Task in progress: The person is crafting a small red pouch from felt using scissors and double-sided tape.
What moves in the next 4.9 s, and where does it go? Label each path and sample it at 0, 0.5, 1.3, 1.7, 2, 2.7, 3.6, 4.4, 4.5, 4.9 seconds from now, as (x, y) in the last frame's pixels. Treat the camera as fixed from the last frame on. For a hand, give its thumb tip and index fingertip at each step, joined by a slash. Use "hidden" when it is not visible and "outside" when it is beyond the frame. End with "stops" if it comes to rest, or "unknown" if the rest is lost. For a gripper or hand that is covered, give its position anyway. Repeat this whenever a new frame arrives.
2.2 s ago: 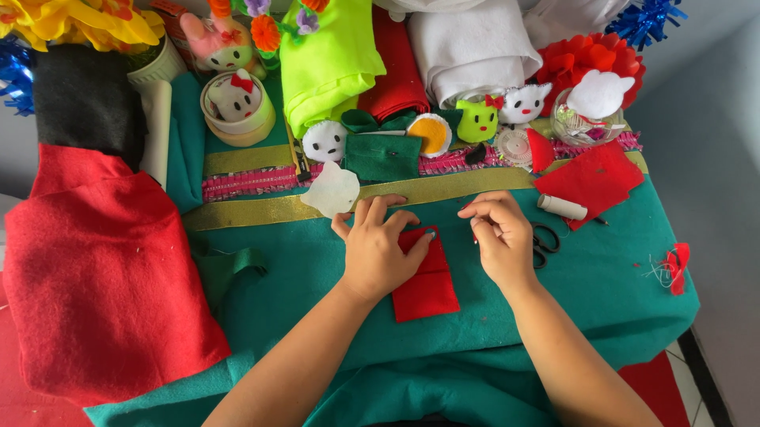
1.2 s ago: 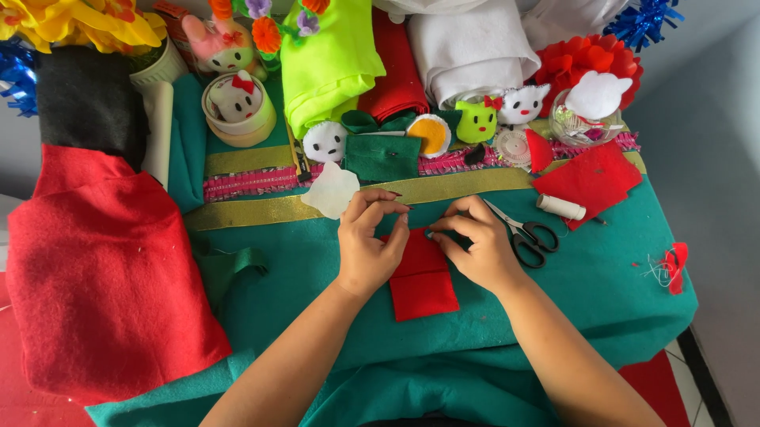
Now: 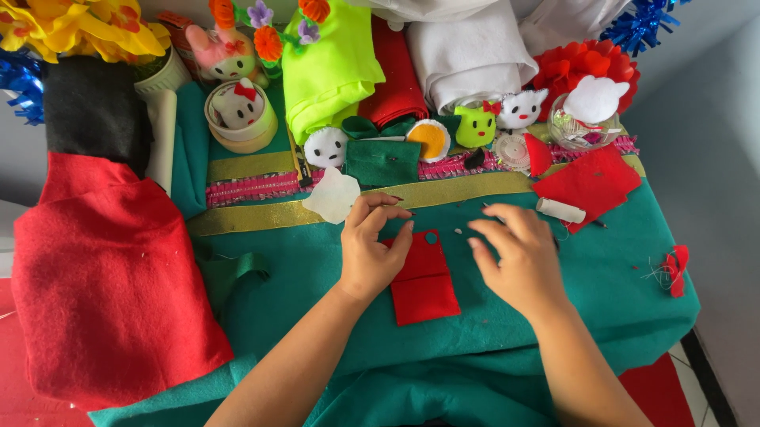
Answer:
small black-handled scissors: (525, 237) (524, 237) (545, 224) (541, 239) (525, 244) (527, 252) (524, 246) (544, 313) (551, 357) (539, 350)
roll of white double-sided tape: (236, 109) (236, 109) (229, 104) (211, 92) (221, 91) (438, 330) (447, 349) (443, 373) (445, 383) (451, 393)
left hand: (407, 220)/(408, 214) (333, 174)/(312, 156) (241, 132)/(238, 115) (236, 118)/(230, 109) (248, 100)/(248, 115) (466, 341)/(446, 325) (463, 375)/(435, 308) (446, 399)/(447, 323) (443, 411)/(448, 330) (448, 417)/(458, 346)
right hand: (476, 237)/(475, 228) (535, 261)/(543, 244) (553, 249)/(565, 227) (554, 259)/(558, 234) (541, 258)/(542, 228) (460, 321)/(447, 304) (539, 255)/(537, 228) (551, 324)/(541, 311) (551, 356)/(548, 366) (541, 382)/(529, 365)

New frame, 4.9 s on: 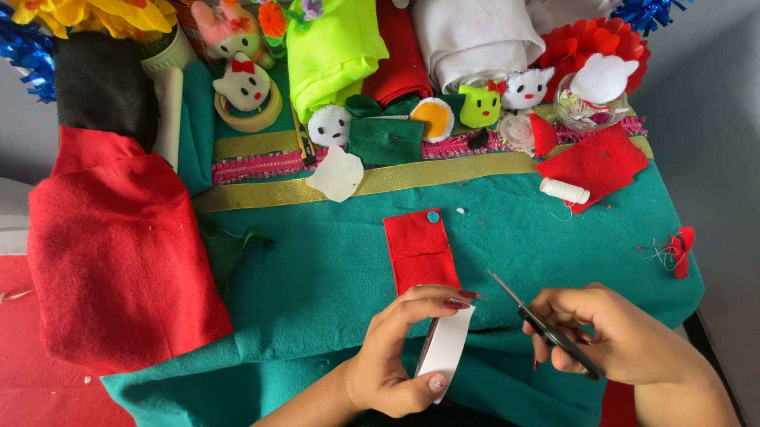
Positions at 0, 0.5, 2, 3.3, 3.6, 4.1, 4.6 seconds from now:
small black-handled scissors: (538, 323) (543, 340) (545, 345) (526, 318) (524, 259) (516, 251) (520, 255)
roll of white double-sided tape: (445, 348) (458, 345) (473, 368) (439, 369) (331, 295) stops
small strip of white tape: hidden hidden (489, 319) hidden (358, 222) (481, 288) (467, 270)
left hand: (443, 378)/(456, 312) (456, 372)/(461, 301) (476, 394)/(484, 308) (445, 388)/(469, 312) (404, 313)/(393, 247) (423, 351)/(455, 267) (374, 320)/(437, 252)
right hand: (539, 355)/(529, 340) (543, 384)/(559, 361) (548, 386)/(570, 367) (535, 355)/(517, 314) (537, 288)/(540, 242) (510, 285)/(497, 276) (536, 286)/(552, 261)

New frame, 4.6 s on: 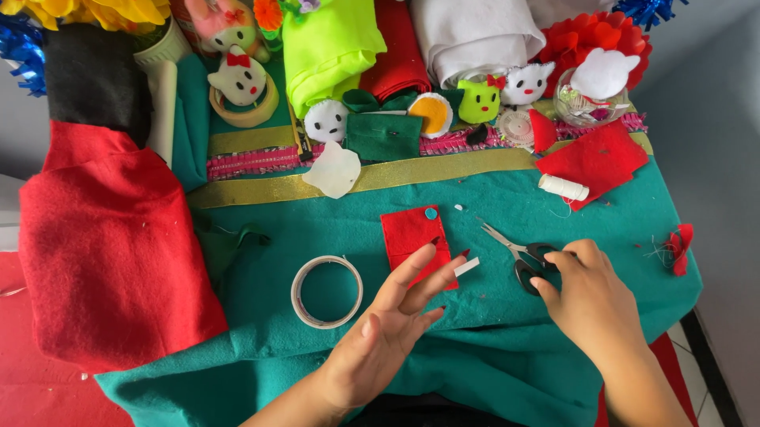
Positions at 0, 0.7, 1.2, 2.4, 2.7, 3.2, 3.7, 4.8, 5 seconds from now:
small black-handled scissors: (520, 253) (513, 310) (501, 311) (492, 313) (492, 317) (486, 325) (484, 332) (490, 330) (490, 330)
small strip of white tape: (467, 267) (467, 265) (466, 268) (469, 264) (469, 268) (462, 283) (456, 281) (460, 286) (460, 287)
left hand: (373, 318)/(436, 249) (364, 324)/(432, 246) (361, 326)/(434, 249) (361, 327)/(440, 253) (381, 335)/(441, 256) (435, 299)/(443, 291) (447, 291)/(449, 295) (453, 293)/(450, 306) (454, 294)/(454, 303)
right hand: (536, 283)/(552, 258) (537, 350)/(491, 329) (517, 352)/(483, 323) (479, 351)/(487, 315) (481, 356)/(487, 322) (489, 373)/(480, 335) (484, 372)/(476, 343) (480, 365)/(492, 353) (480, 364)/(493, 354)

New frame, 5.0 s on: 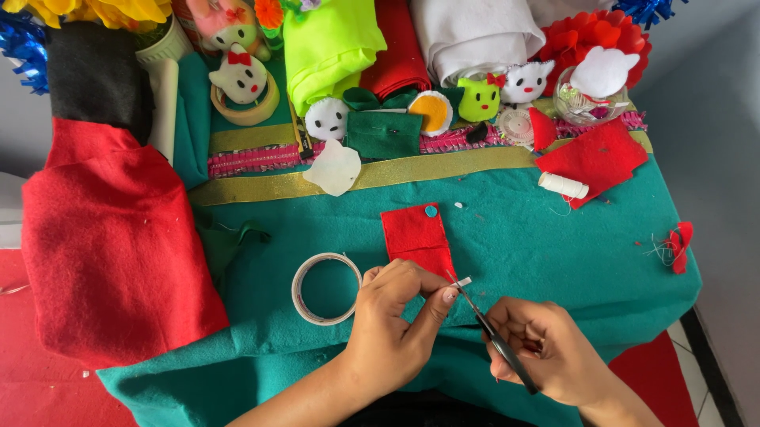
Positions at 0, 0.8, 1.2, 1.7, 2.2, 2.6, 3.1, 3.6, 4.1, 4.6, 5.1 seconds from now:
small black-handled scissors: (488, 326) (479, 292) (510, 250) (503, 248) stops
small strip of white tape: (458, 283) (444, 262) (448, 262) (491, 297) (500, 279) (492, 273) (514, 279) (497, 294) hidden hidden hidden
left hand: (452, 290)/(452, 299) (441, 271)/(445, 273) (428, 276)/(456, 265) (438, 314)/(493, 298) (440, 326)/(487, 271) (416, 321)/(488, 278) (416, 339)/(485, 275) (426, 380)/(495, 291) (459, 417)/(494, 289) (485, 426)/(503, 291) outside/(513, 299)
right hand: (479, 360)/(491, 350) (475, 320)/(488, 304) (513, 276)/(529, 265) (502, 292)/(491, 274) (515, 279)/(507, 279) (506, 274)/(502, 268) (508, 295)/(523, 281) (500, 298)/(504, 289) (505, 303)/(503, 300) (512, 304)/(505, 311) (516, 316)/(512, 320)

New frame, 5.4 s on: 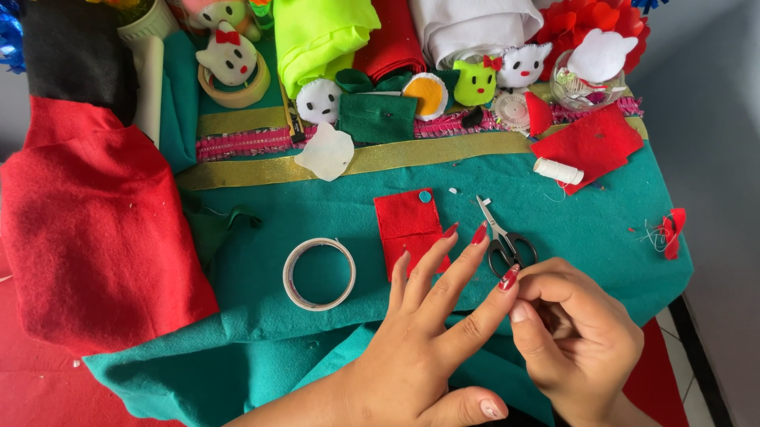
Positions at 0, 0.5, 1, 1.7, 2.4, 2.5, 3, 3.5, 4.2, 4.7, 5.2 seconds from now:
small strip of white tape: hidden hidden hidden hidden (508, 308) (505, 313) (501, 313) (498, 311) (491, 304) (499, 307) (493, 305)
left hand: (502, 407)/(517, 285) (508, 402)/(520, 284) (518, 407)/(522, 282) (514, 397)/(524, 281) (500, 326)/(474, 234) (496, 318)/(469, 234) (494, 311)/(460, 231) (493, 309)/(460, 229) (487, 302)/(448, 225) (492, 305)/(450, 229) (484, 303)/(441, 229)
right hand: (517, 297)/(513, 301) (518, 293)/(514, 296) (519, 294)/(516, 298) (520, 295)/(518, 296) (513, 305)/(515, 317) (513, 313)/(514, 320) (502, 315)/(502, 325) (500, 310)/(497, 318) (501, 315)/(494, 312) (502, 304)/(495, 313) (499, 310)/(495, 313)

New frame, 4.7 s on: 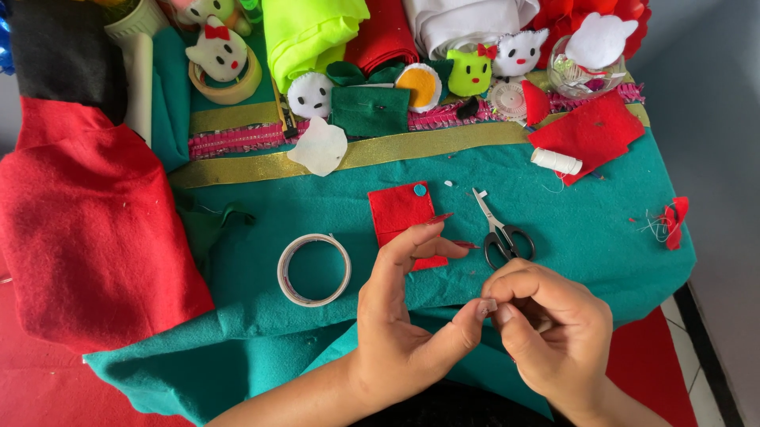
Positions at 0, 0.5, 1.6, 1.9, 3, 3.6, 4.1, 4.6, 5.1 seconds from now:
small teal button: (419, 190) (419, 190) (419, 190) (419, 190) hidden hidden (498, 262) (503, 266) (500, 270)
small strip of white tape: (490, 305) (484, 302) (482, 305) (505, 283) (515, 252) (504, 251) (496, 268) (500, 273) hidden
left hand: (482, 303)/(439, 227) (474, 301)/(430, 226) (474, 303)/(430, 229) (431, 252)/(416, 215) (419, 188)/(413, 197) (474, 226)/(474, 225) (487, 263)/(494, 258) (488, 267)/(497, 265) (486, 288)/(496, 277)
right hand: (494, 301)/(487, 311) (492, 307)/(488, 310) (490, 307)/(485, 314) (512, 287)/(501, 290) (521, 259)/(519, 261) (506, 255)/(510, 265) (499, 271)/(498, 282) (505, 267)/(505, 280) (508, 278)/(505, 288)

